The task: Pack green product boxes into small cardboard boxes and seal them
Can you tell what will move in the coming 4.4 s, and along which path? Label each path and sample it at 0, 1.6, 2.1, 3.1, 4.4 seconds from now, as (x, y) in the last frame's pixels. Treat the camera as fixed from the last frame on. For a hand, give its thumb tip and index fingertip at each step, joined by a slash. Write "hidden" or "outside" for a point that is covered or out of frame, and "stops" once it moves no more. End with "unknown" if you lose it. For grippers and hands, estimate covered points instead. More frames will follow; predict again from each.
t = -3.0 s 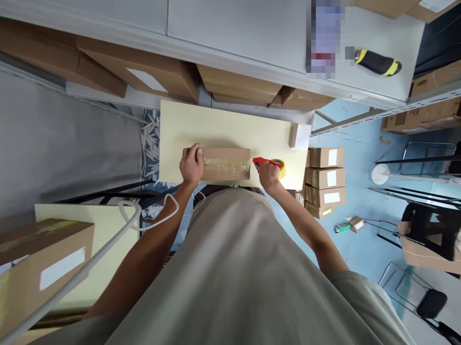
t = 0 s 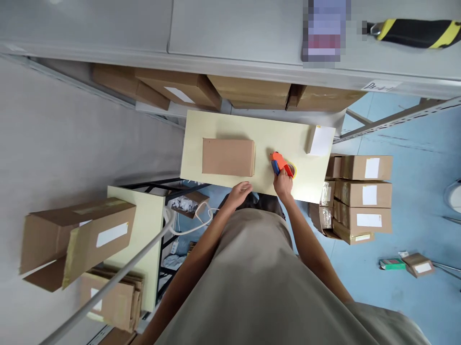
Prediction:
orange and blue tape dispenser: (282, 165) hidden (266, 218) (280, 175) (259, 190)
left hand: (253, 187)/(252, 183) (253, 218)/(256, 214) (252, 214)/(253, 214) (235, 173)/(232, 175) (223, 161)/(224, 156)

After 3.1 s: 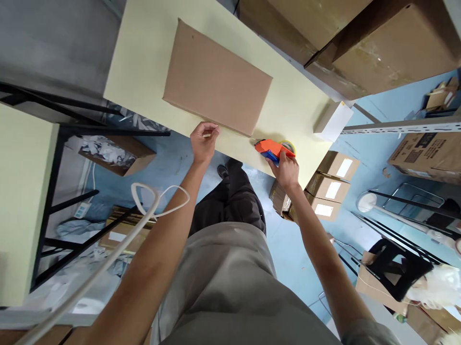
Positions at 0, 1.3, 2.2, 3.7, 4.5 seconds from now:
small brown cardboard box: (218, 79) (223, 76) (212, 78) (217, 78) (202, 52)
orange and blue tape dispenser: (275, 150) (243, 162) (264, 113) (265, 130) (276, 138)
left hand: (221, 126)/(215, 128) (217, 93)/(213, 89) (206, 97)/(198, 90) (250, 108)/(252, 62) (234, 113)/(244, 97)
right hand: (266, 157)/(277, 155) (244, 171)/(248, 169) (270, 120)/(268, 113) (274, 137)/(269, 131) (273, 140)/(279, 137)

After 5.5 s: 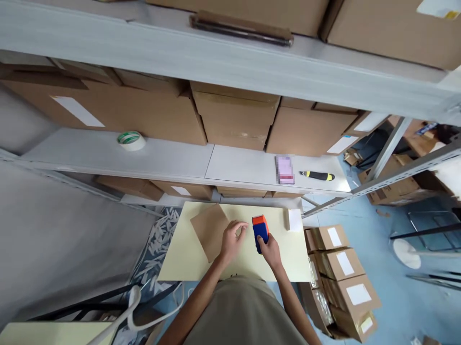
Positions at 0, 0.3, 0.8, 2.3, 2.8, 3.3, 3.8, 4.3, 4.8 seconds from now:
small brown cardboard box: (211, 230) (211, 230) (211, 230) (219, 228) (219, 231) (234, 245) (268, 247) (267, 246) (266, 239)
orange and blue tape dispenser: (261, 232) (256, 190) (245, 166) (237, 166) stops
left hand: (244, 227)/(249, 228) (250, 203)/(256, 198) (241, 191)/(244, 176) (240, 246)/(235, 233) (230, 223)/(225, 216) (228, 216)/(222, 222) (247, 246)/(241, 258) (257, 243)/(253, 243) (254, 259)/(246, 243)
right hand: (259, 235)/(258, 241) (252, 203)/(257, 204) (243, 180)/(244, 181) (245, 242)/(243, 237) (243, 232)/(237, 242) (262, 245)/(250, 248) (288, 245)/(286, 245) (280, 244)/(276, 245) (281, 262)/(281, 238)

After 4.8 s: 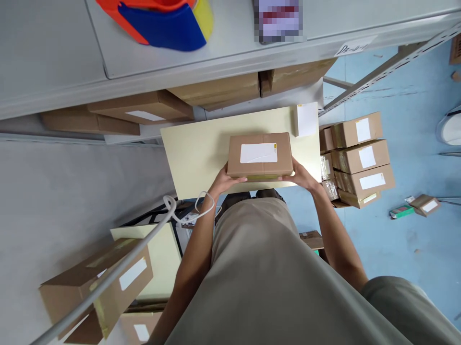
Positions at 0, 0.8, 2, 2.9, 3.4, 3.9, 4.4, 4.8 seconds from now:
small brown cardboard box: (259, 156) (252, 150) stops
white adhesive label: hidden hidden hidden hidden (307, 118) (312, 138) (309, 144) (307, 147)
left hand: (247, 178)/(239, 162) (253, 176)/(221, 147) (291, 169)/(278, 127) (291, 172)/(280, 129) (304, 166)/(304, 119) (292, 157)/(298, 133) stops
right hand: (278, 178)/(280, 150) (297, 145)/(296, 123) (299, 127)/(299, 115) (295, 118)/(297, 113) (309, 126)/(308, 124) (311, 156)/(304, 156) (306, 160)/(300, 164) (307, 163)/(301, 167)

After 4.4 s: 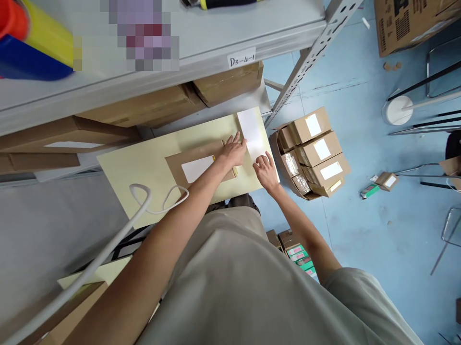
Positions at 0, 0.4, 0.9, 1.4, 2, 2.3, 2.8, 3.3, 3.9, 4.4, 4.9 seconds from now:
white adhesive label: (257, 149) (258, 153) (266, 177) (222, 209) (114, 220) (87, 232) (78, 241) (44, 262) (74, 250) (47, 251) (72, 235)
right hand: (257, 166)/(253, 170) (260, 169)/(257, 173) (267, 188)/(262, 194) (220, 205)/(225, 205) (127, 199)/(145, 191) (103, 210)/(126, 199) (95, 218)/(121, 211) (37, 282)/(49, 276) (45, 269)/(49, 274) (19, 268)/(58, 257) (58, 248)/(89, 243)

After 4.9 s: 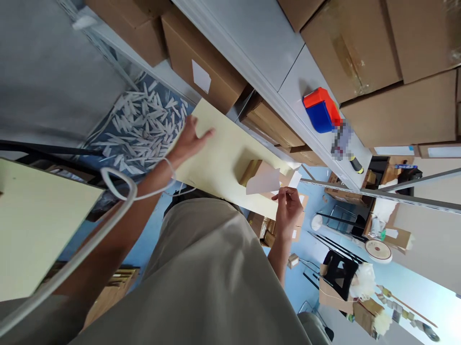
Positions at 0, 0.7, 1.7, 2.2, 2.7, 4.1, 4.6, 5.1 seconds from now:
white adhesive label: (264, 179) (277, 186) (270, 192) (271, 185) stops
right hand: (282, 189)/(280, 194) (273, 201)/(269, 198) (280, 195)/(274, 199) (286, 190)/(276, 189) (281, 186)/(273, 188) (271, 193)/(275, 184) (259, 192)/(266, 180) (254, 192)/(261, 179)

